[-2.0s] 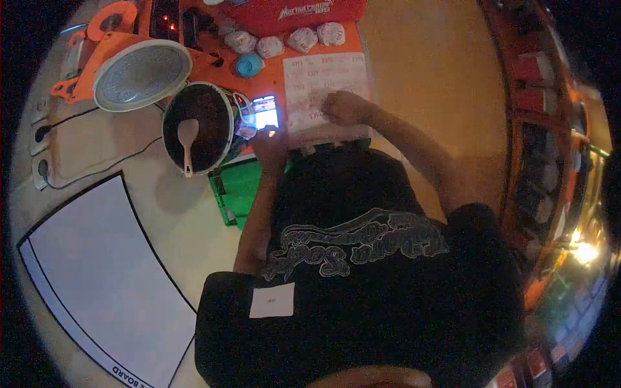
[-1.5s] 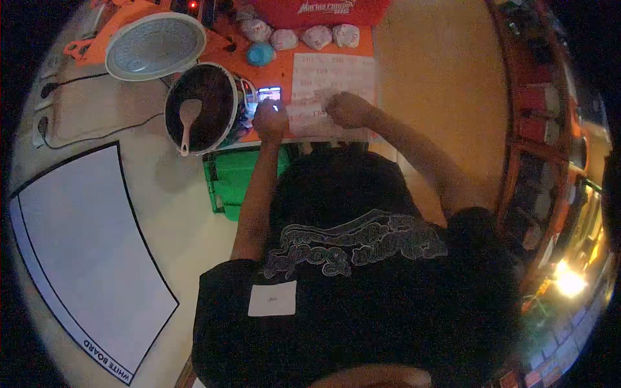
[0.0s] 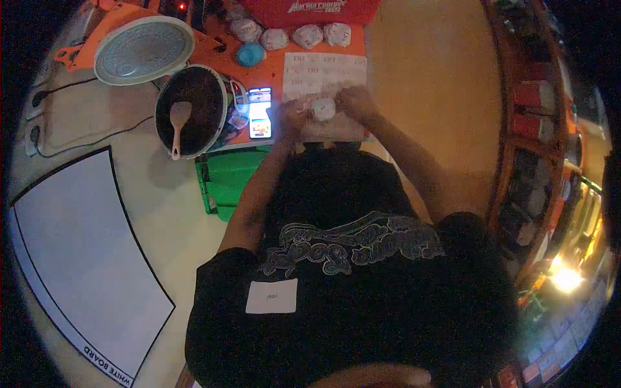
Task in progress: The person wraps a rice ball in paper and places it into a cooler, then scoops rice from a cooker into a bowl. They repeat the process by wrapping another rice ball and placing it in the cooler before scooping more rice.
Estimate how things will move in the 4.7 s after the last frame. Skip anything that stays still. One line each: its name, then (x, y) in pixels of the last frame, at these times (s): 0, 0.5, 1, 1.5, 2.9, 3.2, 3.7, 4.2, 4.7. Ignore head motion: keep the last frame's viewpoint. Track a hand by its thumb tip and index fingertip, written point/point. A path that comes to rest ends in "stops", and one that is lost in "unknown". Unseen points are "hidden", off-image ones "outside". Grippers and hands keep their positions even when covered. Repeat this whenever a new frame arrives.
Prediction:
paper-wrapped rice ball: (323, 109) (322, 108) (318, 109) (316, 97) (314, 83) outside outside outside outside
left hand: (311, 114)/(302, 102) (308, 116)/(305, 116) (304, 110)/(298, 110) (304, 103)/(307, 93) (293, 95)/(286, 77) (265, 75)/(263, 72) (289, 76)/(289, 68) (271, 71)/(271, 62) (167, 120)/(156, 119)
right hand: (340, 106)/(339, 99) (340, 115)/(339, 107) (330, 108)/(334, 103) (334, 87)/(323, 91) (313, 60)/(296, 66) outside outside outside (237, 16)/(228, 10)

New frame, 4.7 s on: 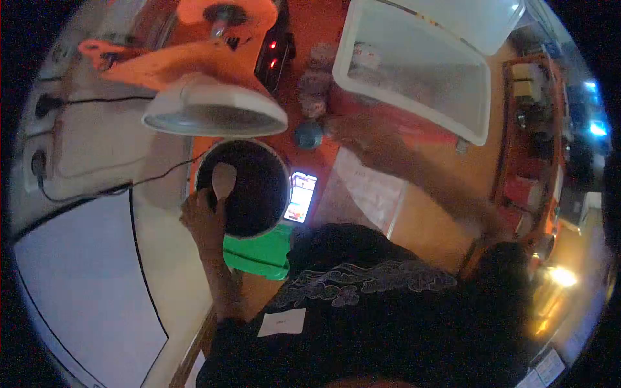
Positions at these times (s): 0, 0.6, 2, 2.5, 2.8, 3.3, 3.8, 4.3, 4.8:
left hand: (220, 198)/(207, 191) (226, 206)/(217, 195) (317, 233)/(318, 225) (322, 233)/(325, 226) (320, 233)/(322, 225) (323, 233)/(326, 225) (324, 232)/(327, 225) (326, 229)/(329, 219) (232, 194)/(224, 191)
right hand: (344, 138)/(338, 124) (362, 145)/(364, 135) (403, 91)/(402, 92) (390, 69)/(387, 72) (381, 67)/(379, 69) (379, 66)/(381, 66) (384, 64)/(385, 68) (381, 63)/(381, 68) (424, 56)/(420, 59)

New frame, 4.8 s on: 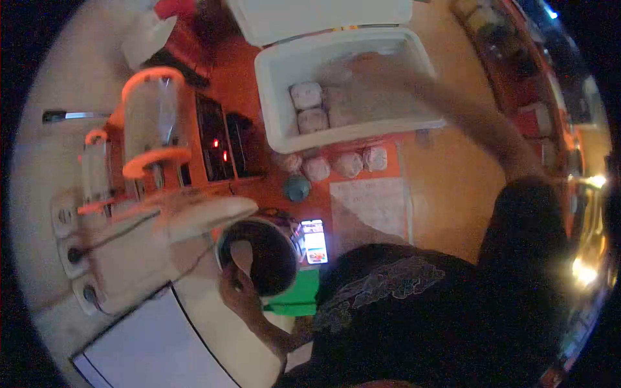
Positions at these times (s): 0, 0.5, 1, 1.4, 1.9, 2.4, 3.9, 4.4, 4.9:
white plastic rice paddle: (243, 260) (242, 253) (234, 256) (268, 242) (257, 226) (262, 243) (238, 253) (237, 252) (228, 252)
small blue bowl: (296, 187) (294, 188) (309, 205) (315, 248) (315, 248) (312, 249) (254, 242) (256, 234) (304, 230)
left hand: (243, 269)/(237, 268) (244, 273)/(236, 272) (230, 280)/(225, 271) (251, 257)/(252, 249) (246, 242)/(244, 237) (262, 259)/(262, 249) (241, 297)/(235, 287) (231, 289)/(223, 281) (217, 273)/(207, 272)
right hand: (345, 67)/(346, 71) (296, 202)/(292, 194) (303, 220)/(295, 213) (303, 266)/(293, 253) (304, 267)/(296, 261) (302, 269)/(294, 255) (244, 265)/(237, 255) (252, 265)/(235, 243) (293, 253)/(281, 252)

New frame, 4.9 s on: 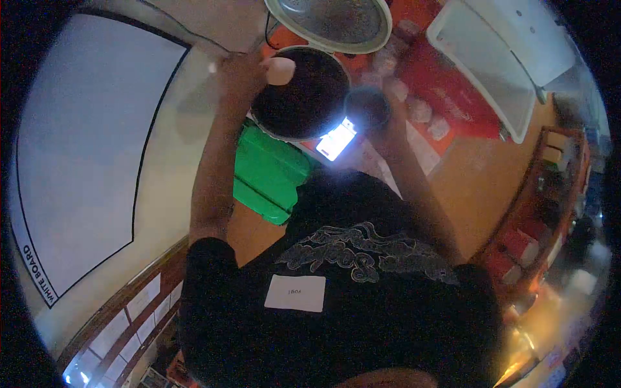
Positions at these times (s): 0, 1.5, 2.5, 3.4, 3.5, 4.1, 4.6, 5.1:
white plastic rice paddle: (275, 70) (284, 88) (299, 90) (312, 91) (299, 86) (294, 101) stops
small blue bowl: (367, 109) (360, 96) (308, 90) (316, 85) (318, 80) (348, 99) (357, 104) (354, 107)
left hand: (266, 62)/(255, 56) (284, 80)/(282, 77) (279, 115)/(282, 95) (293, 115)/(298, 98) (282, 110)/(286, 95) (222, 95)/(220, 91) (234, 83)/(234, 78) (241, 76)/(239, 71)
right hand: (385, 95)/(365, 90) (373, 85)/(361, 81) (315, 73)/(302, 68) (325, 65)/(315, 62) (335, 65)/(319, 63) (375, 78)/(346, 77) (380, 86)/(352, 88) (383, 90)/(350, 90)

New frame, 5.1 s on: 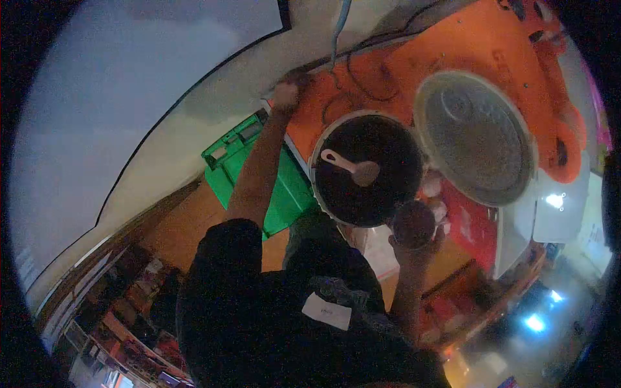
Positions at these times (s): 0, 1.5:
small blue bowl: (413, 223) (398, 288)
left hand: (303, 87)/(303, 78) (242, 245)/(243, 240)
right hand: (445, 229)/(419, 205) (431, 287)/(397, 270)

